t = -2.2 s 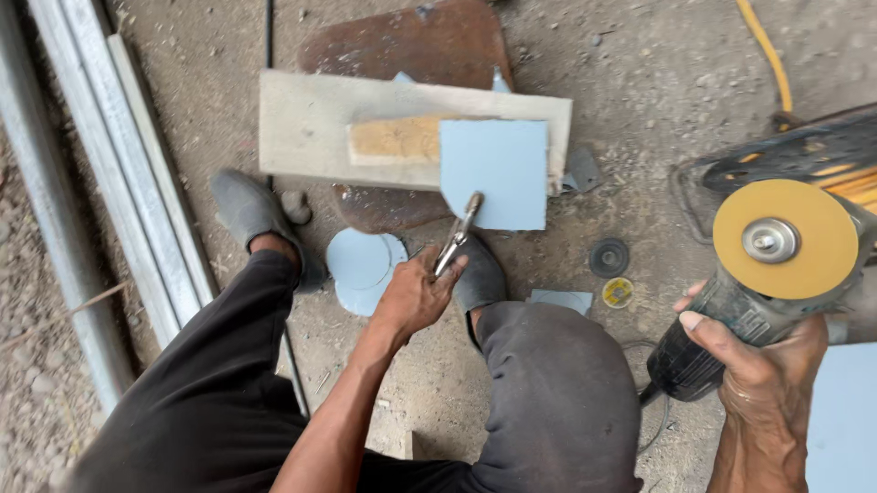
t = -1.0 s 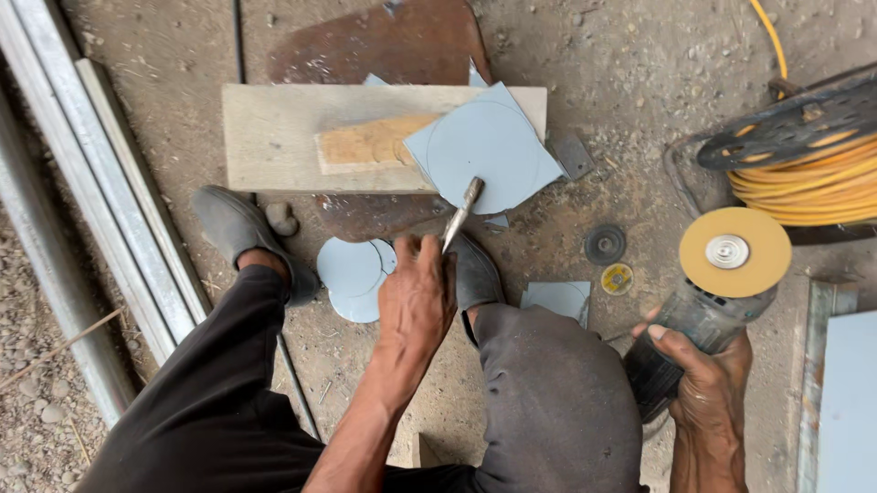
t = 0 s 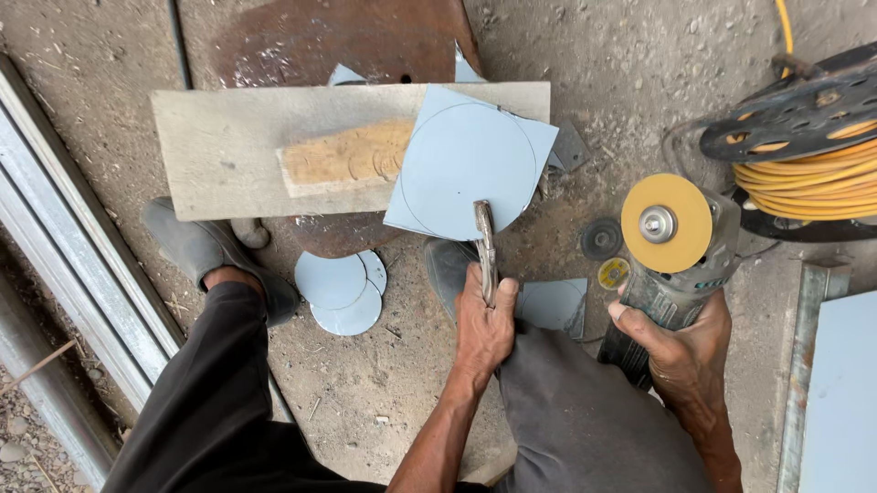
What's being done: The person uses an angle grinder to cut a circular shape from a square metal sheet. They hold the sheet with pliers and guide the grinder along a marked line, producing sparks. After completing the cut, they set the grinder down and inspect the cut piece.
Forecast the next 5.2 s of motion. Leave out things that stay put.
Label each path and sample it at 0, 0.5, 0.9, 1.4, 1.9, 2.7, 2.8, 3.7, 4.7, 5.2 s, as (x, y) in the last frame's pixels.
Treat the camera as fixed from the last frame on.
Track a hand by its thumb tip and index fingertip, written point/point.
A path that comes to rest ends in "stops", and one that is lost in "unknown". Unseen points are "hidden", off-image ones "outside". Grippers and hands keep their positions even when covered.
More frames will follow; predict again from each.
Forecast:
angle grinder with yellow disc: (669, 281) (751, 255) (663, 244) (628, 253) (643, 249) (627, 267) (625, 266) (626, 265) (623, 266) (662, 286)
metal locking pliers: (486, 252) (502, 187) (503, 235) (504, 252) (529, 263) (543, 269) (542, 270) (542, 271) (541, 270) (526, 258)
square pale blue metal sheet with marked circle: (469, 167) (443, 85) (457, 146) (464, 188) (475, 194) (491, 199) (491, 201) (491, 203) (494, 202) (477, 178)
left hand: (515, 273)/(499, 286) (538, 222)/(516, 227) (540, 269)/(529, 257) (536, 273)/(524, 273) (587, 297)/(545, 250) (585, 312)/(566, 313) (586, 314)/(567, 310) (593, 315)/(566, 310) (594, 308)/(563, 303) (543, 266)/(540, 271)
right hand: (624, 306)/(648, 267) (688, 291)/(725, 242) (618, 284)/(644, 232) (586, 296)/(612, 248) (602, 293)/(639, 239) (582, 308)/(624, 258) (581, 307)/(622, 258) (581, 305)/(623, 258) (580, 305)/(621, 254) (625, 317)/(648, 272)

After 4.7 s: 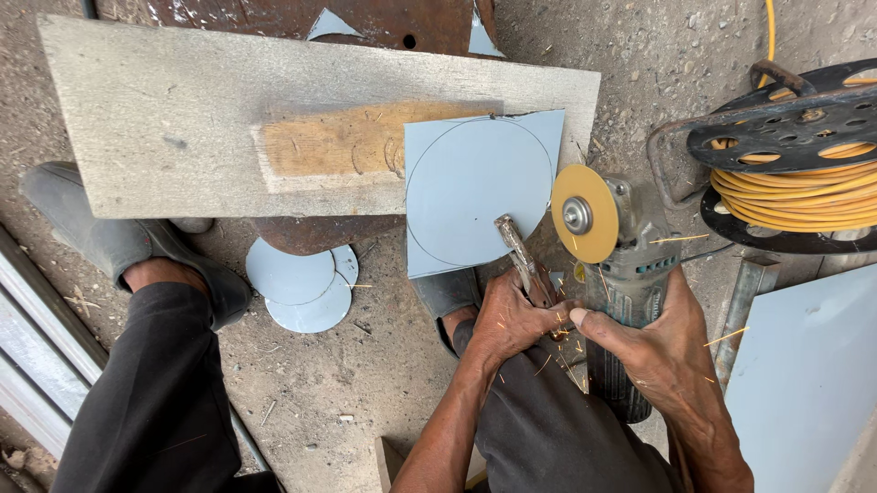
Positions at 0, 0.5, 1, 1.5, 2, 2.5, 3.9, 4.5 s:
angle grinder with yellow disc: (626, 277) (659, 297) (623, 283) stops
square pale blue metal sheet with marked circle: (480, 192) (472, 167) (463, 173) (474, 186) (475, 192) stops
left hand: (580, 310)/(545, 300) (540, 269)/(527, 270) (543, 290)/(515, 253) (554, 299)/(526, 258) (556, 305)/(533, 266) (557, 305)/(538, 268) (556, 303)/(540, 278) (557, 305)/(538, 279)
right hand: (584, 316)/(620, 261) (623, 327)/(642, 280) (583, 327)/(616, 263) (576, 313)/(614, 254) (578, 315)/(614, 263) (577, 316)/(614, 266) (574, 321)/(609, 278) (576, 321)/(617, 263)

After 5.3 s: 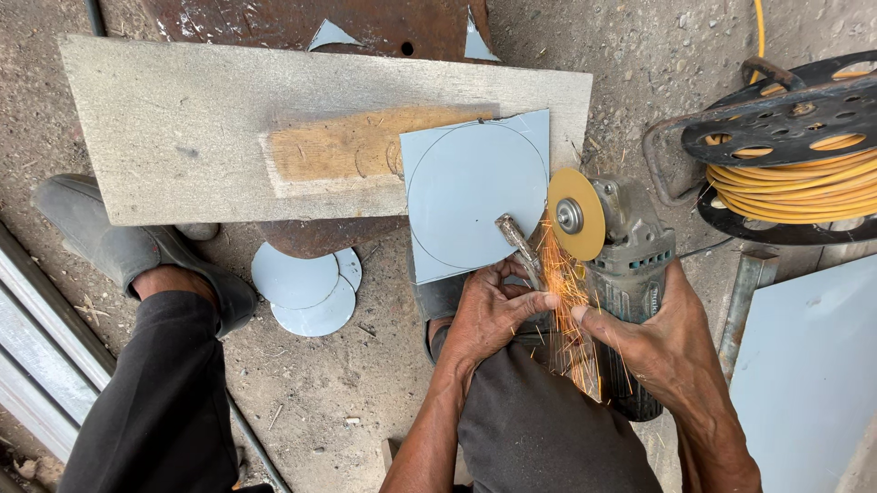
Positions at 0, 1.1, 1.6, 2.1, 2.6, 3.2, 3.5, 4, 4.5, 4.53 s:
angle grinder with yellow disc: (626, 274) (630, 273) (630, 269) (632, 264) (631, 269) (635, 261) (643, 262) (635, 262) stops
left hand: (556, 300)/(540, 276) (557, 301)/(537, 269) (554, 298)/(534, 267) (555, 297)/(535, 263) (554, 296)/(534, 265) (557, 297)/(536, 255) (557, 299)/(532, 261) stops
right hand: (582, 317)/(620, 259) (587, 318)/(625, 261) (585, 311)/(631, 253) (585, 307)/(628, 248) (583, 313)/(629, 256) (589, 307)/(635, 243) (595, 309)/(644, 248) (585, 306)/(634, 243) (584, 308)/(629, 250) (584, 308)/(630, 250)

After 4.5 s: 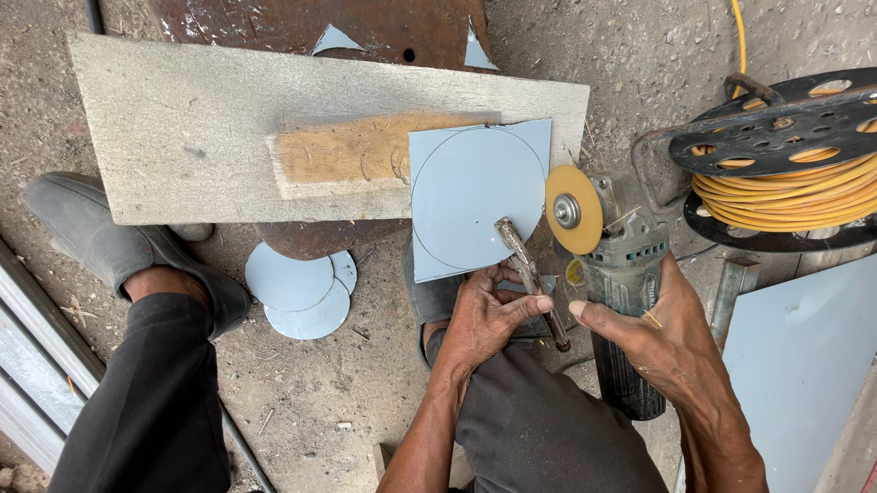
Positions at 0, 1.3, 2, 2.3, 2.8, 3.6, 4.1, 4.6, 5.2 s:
angle grinder with yellow disc: (623, 270) (628, 261) (628, 258) (628, 257) (628, 252) (647, 261) (627, 256) stops
metal locking pliers: (529, 274) (528, 274) (527, 274) (524, 274) (522, 274) (517, 276) (500, 278) stops
left hand: (548, 303)/(526, 269) (548, 305)/(523, 268) (547, 304)/(525, 268) (546, 306)/(523, 258) (546, 302)/(528, 271) (539, 306)/(515, 272) (535, 301)/(507, 274) (538, 306)/(515, 299) (539, 308)/(521, 293)
right hand: (578, 312)/(620, 256) (585, 304)/(625, 249) (584, 301)/(620, 247) (580, 295)/(622, 241) (580, 297)/(618, 238) (602, 308)/(637, 241) (589, 297)/(626, 230) (585, 305)/(627, 248) (587, 301)/(619, 242)

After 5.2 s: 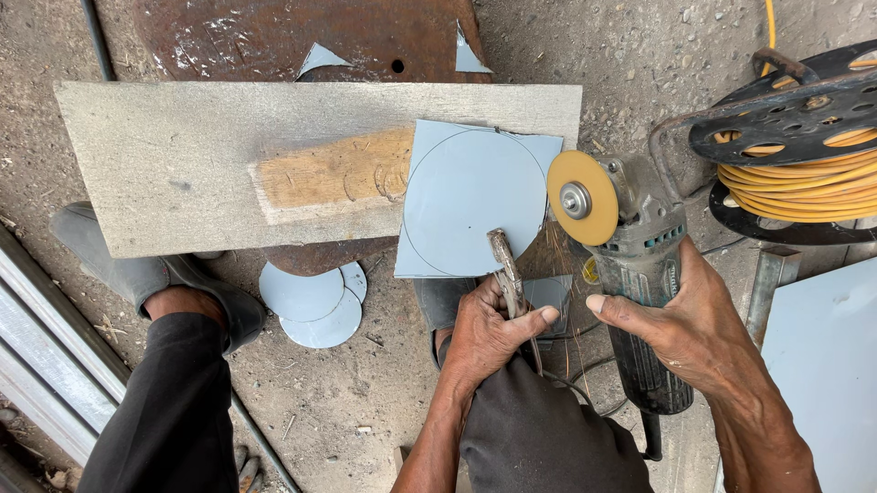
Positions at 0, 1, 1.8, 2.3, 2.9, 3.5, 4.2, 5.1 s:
angle grinder with yellow disc: (637, 260) (638, 256) (653, 259) (643, 251) (644, 249) (649, 245) (650, 243) (650, 236)
left hand: (551, 313)/(533, 297) (550, 314)/(536, 295) (547, 318)/(528, 282) (535, 316)/(526, 302) (534, 314)/(518, 314) (540, 318)/(518, 305) stops
right hand: (598, 306)/(634, 241) (592, 306)/(649, 235) (611, 313)/(650, 240) (602, 304)/(654, 238) (598, 304)/(653, 234) (608, 298)/(649, 222) (608, 297)/(659, 212) (604, 291)/(655, 218)

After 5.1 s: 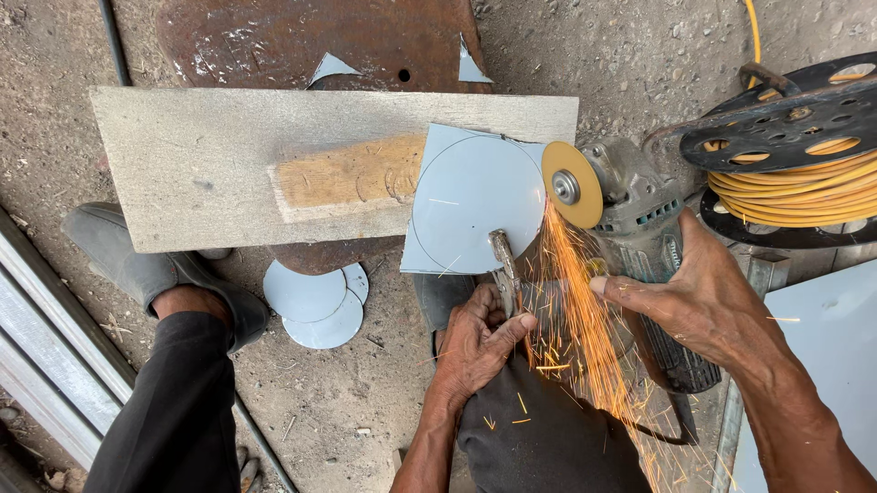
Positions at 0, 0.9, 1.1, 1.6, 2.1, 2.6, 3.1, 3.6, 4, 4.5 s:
angle grinder with yellow disc: (643, 238) (651, 235) (650, 236) (647, 231) (645, 231) (643, 221) (644, 226) (656, 217) stops
right hand: (600, 291)/(647, 222) (615, 297)/(666, 208) (612, 294)/(662, 208) (612, 290)/(667, 209) (611, 289)/(655, 207) (608, 282)/(637, 199) (612, 286)/(668, 201) (624, 280)/(664, 190) (622, 278)/(662, 191) (620, 277)/(661, 181)

